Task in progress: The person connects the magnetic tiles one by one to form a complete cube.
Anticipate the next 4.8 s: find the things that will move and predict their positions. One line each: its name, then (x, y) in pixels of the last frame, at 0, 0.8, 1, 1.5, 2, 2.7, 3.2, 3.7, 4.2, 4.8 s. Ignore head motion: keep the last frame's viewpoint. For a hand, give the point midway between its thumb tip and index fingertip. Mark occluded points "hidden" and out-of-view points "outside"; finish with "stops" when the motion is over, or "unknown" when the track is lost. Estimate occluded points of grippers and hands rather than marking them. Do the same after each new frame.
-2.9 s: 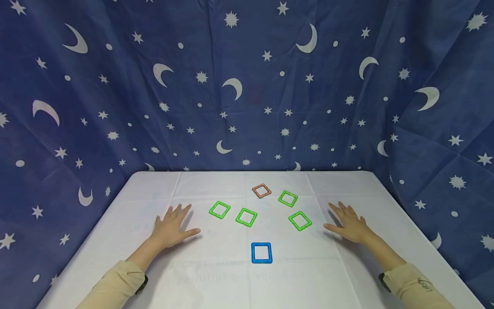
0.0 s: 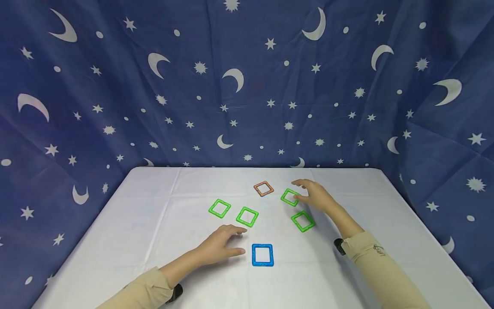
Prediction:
blue square magnetic tile: (262, 255) (262, 255) (262, 255) (263, 253) (262, 243) stops
green square magnetic tile: (303, 221) (303, 221) (303, 221) (303, 221) (302, 221) (301, 220) (298, 219) (294, 222) (283, 229) (274, 236)
left hand: (245, 240) (254, 253) (254, 253) (256, 254) (255, 244) stops
right hand: (292, 191) (294, 198) (294, 201) (296, 213) (297, 219) (297, 221) (294, 217) (290, 218) (281, 226) (272, 233)

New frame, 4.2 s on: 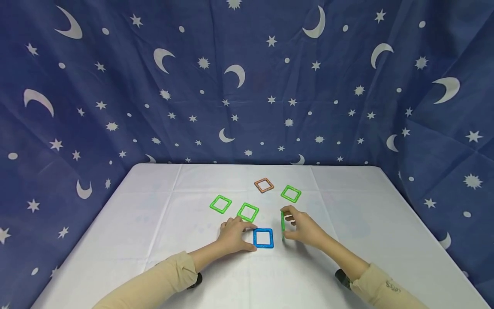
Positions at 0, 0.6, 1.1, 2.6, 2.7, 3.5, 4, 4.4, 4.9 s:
green square magnetic tile: (283, 225) (274, 232) stops
left hand: (256, 239) (256, 239) (256, 239) (244, 213) stops
right hand: (281, 222) (272, 228) stops

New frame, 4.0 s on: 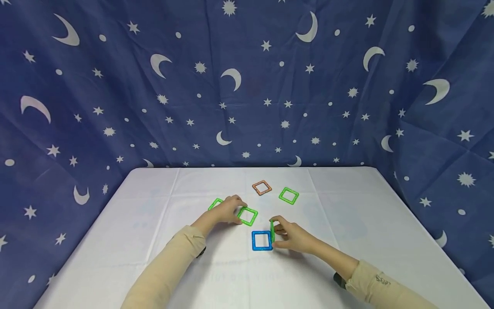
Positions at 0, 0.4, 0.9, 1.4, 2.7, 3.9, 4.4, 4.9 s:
green square magnetic tile: (247, 215) (248, 216) (249, 214) (250, 213) (262, 224) (257, 227) stops
left hand: (245, 215) (244, 214) (243, 212) (243, 213) (254, 226) (259, 233) stops

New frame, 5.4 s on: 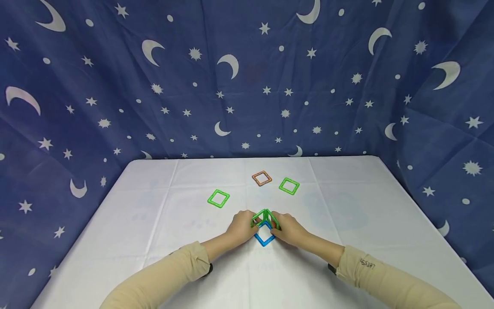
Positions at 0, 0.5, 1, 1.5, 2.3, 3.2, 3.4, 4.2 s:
green square magnetic tile: (272, 221) (272, 221) (273, 222) (272, 222) (267, 223) (254, 223) stops
green square magnetic tile: (258, 220) (257, 220) (258, 221) (256, 222) (254, 229) (249, 235) (249, 234) (248, 231)
left hand: (258, 225) (258, 226) (260, 223) (265, 220) (253, 223) (244, 226) stops
right hand: (271, 230) (268, 225) (267, 225) (264, 224) (262, 221) (247, 221) (246, 220) (260, 224)

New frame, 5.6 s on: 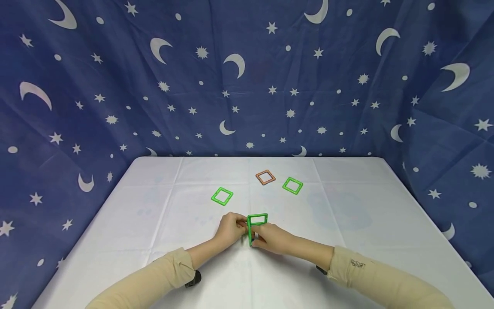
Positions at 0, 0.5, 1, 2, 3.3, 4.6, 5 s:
right hand: (251, 243) (251, 240) (258, 239) (284, 191) (291, 182) (288, 186) (288, 184)

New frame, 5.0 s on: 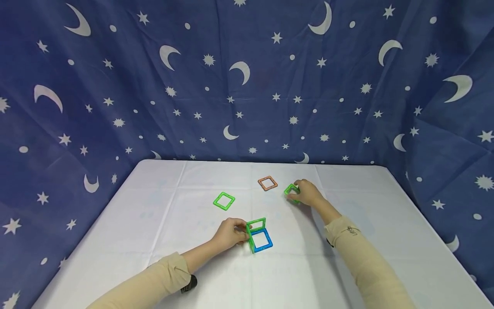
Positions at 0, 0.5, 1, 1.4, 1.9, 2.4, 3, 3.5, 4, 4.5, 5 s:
green square magnetic tile: (293, 194) (291, 201) (286, 210) (283, 216) (279, 225) (271, 232) (269, 228) (269, 228) (269, 226) stops
left hand: (250, 233) (250, 233) (249, 232) (248, 232) (247, 232) (248, 231) (249, 229) stops
right hand: (291, 191) (287, 197) (282, 207) (280, 212) (276, 222) (269, 228) (266, 226) (267, 225) (267, 223) stops

